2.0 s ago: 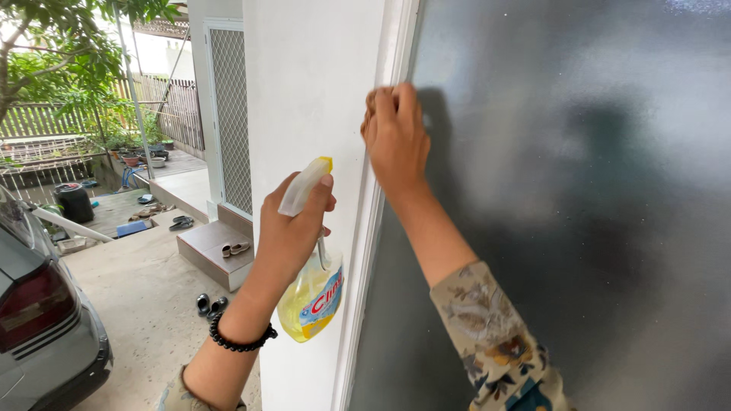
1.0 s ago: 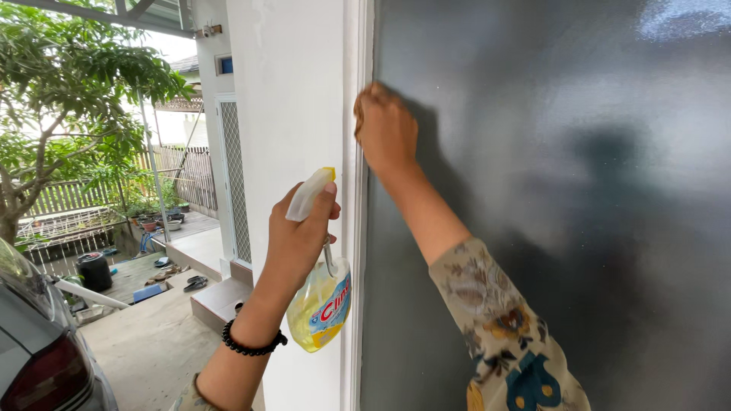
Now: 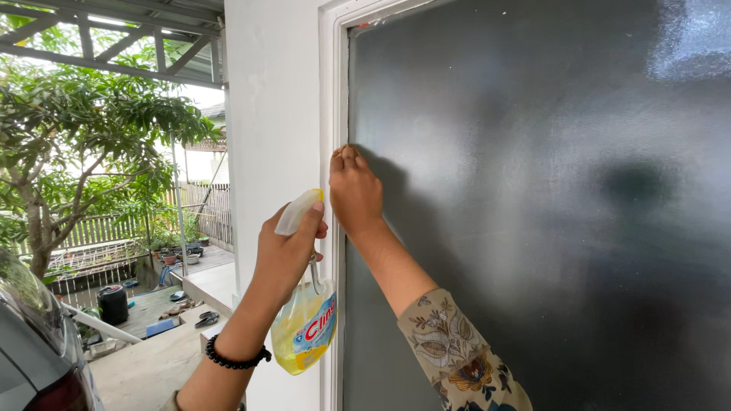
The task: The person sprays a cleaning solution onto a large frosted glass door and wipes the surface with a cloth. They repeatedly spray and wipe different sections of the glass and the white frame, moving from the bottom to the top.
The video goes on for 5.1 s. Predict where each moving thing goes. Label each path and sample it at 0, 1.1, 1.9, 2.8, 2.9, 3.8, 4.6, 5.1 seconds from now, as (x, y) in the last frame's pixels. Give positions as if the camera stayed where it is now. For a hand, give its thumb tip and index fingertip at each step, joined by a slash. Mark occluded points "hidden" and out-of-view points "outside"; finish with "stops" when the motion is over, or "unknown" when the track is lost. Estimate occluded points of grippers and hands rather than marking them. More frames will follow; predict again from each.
clear spray bottle with yellow nozzle: (304, 301) (336, 281) (344, 298) (408, 266) (414, 264) (386, 346) (338, 372) (369, 357)
brown cleaning cloth: hidden (426, 45) (562, 63) outside outside (473, 124) (429, 240) (542, 204)
left hand: (320, 206)/(324, 208) (351, 185)/(352, 192) (357, 201)/(363, 208) (425, 164)/(432, 168) (429, 163)/(437, 169) (405, 251)/(414, 255) (354, 286)/(364, 293) (380, 283)/(393, 284)
right hand: (342, 165)/(341, 150) (436, 63)/(445, 26) (548, 94)/(585, 42) outside (549, 18)/outside (468, 153)/(480, 107) (448, 253)/(439, 218) (550, 225)/(562, 179)

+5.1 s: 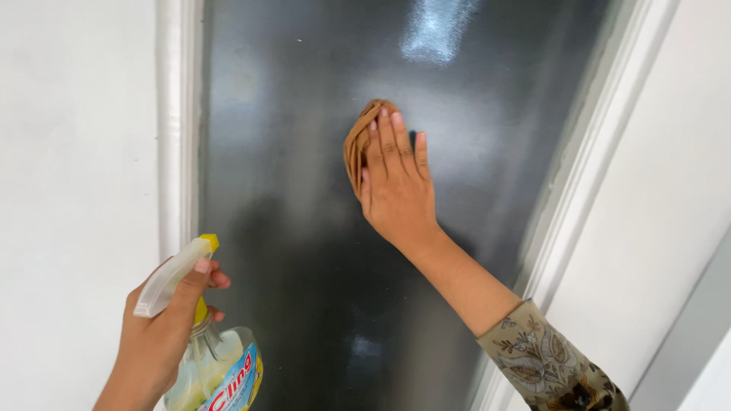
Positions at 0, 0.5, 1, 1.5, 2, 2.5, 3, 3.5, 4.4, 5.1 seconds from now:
clear spray bottle with yellow nozzle: (208, 352) (289, 296) (324, 268) (332, 270) (327, 278) (312, 265) (293, 398) outside outside outside
brown cleaning cloth: (365, 146) (503, 107) (502, 105) outside outside (402, 39) (470, 155) (468, 229) (379, 353) (301, 364)
left hand: (204, 259)/(220, 255) (292, 210)/(301, 213) (335, 177)/(344, 188) (343, 176)/(352, 186) (335, 173)/(345, 187) (316, 156)/(324, 168) (312, 306)/(324, 310) (354, 369)/(357, 370) outside outside
right hand: (373, 165)/(381, 122) (490, 126)/(529, 93) (487, 124)/(529, 89) (461, 29)/outside (455, 22)/outside (409, 48)/(418, 28) (456, 184)/(494, 150) (464, 251)/(483, 221) (353, 375)/(373, 338) (296, 387)/(293, 354)

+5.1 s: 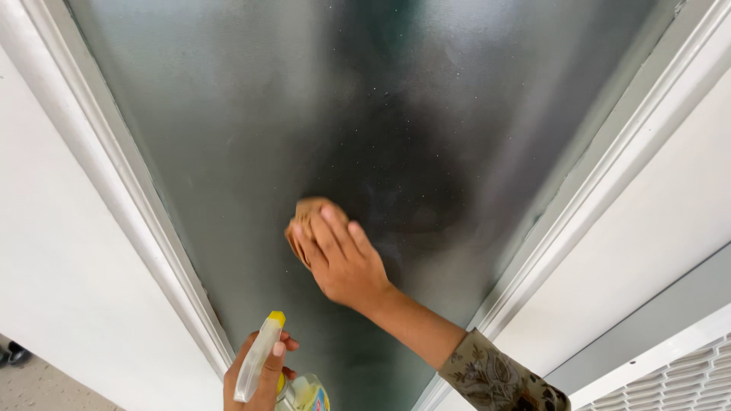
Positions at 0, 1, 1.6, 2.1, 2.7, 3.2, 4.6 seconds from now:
clear spray bottle with yellow nozzle: (292, 388) outside outside outside outside outside outside
brown cleaning cloth: (311, 228) (328, 184) (298, 271) (252, 328) (411, 311) (404, 253) hidden
left hand: (280, 335)/(284, 335) (241, 401)/(252, 400) outside outside outside outside outside
right hand: (310, 252)/(298, 220) (322, 214)/(313, 186) (294, 295)/(287, 273) (270, 346)/(236, 333) (407, 298)/(419, 282) (379, 263)/(383, 257) outside

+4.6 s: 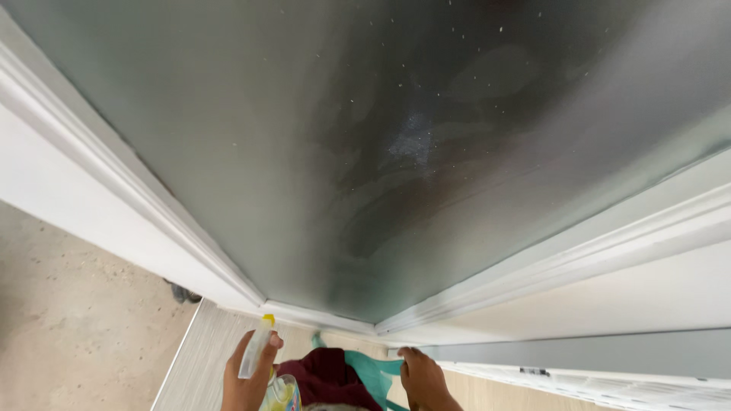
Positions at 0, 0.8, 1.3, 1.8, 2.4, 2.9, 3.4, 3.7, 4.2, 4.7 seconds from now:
clear spray bottle with yellow nozzle: (274, 384) (271, 368) (212, 395) outside outside outside outside outside outside outside
brown cleaning cloth: hidden (375, 396) outside outside outside outside outside outside outside outside
left hand: (274, 332)/(276, 331) (284, 358)/(288, 352) (229, 374)/(234, 364) outside/(245, 380) outside outside outside outside outside outside
right hand: (405, 358)/(399, 350) (391, 378)/(388, 364) (317, 403)/(314, 388) outside/(230, 407) outside outside outside outside outside outside

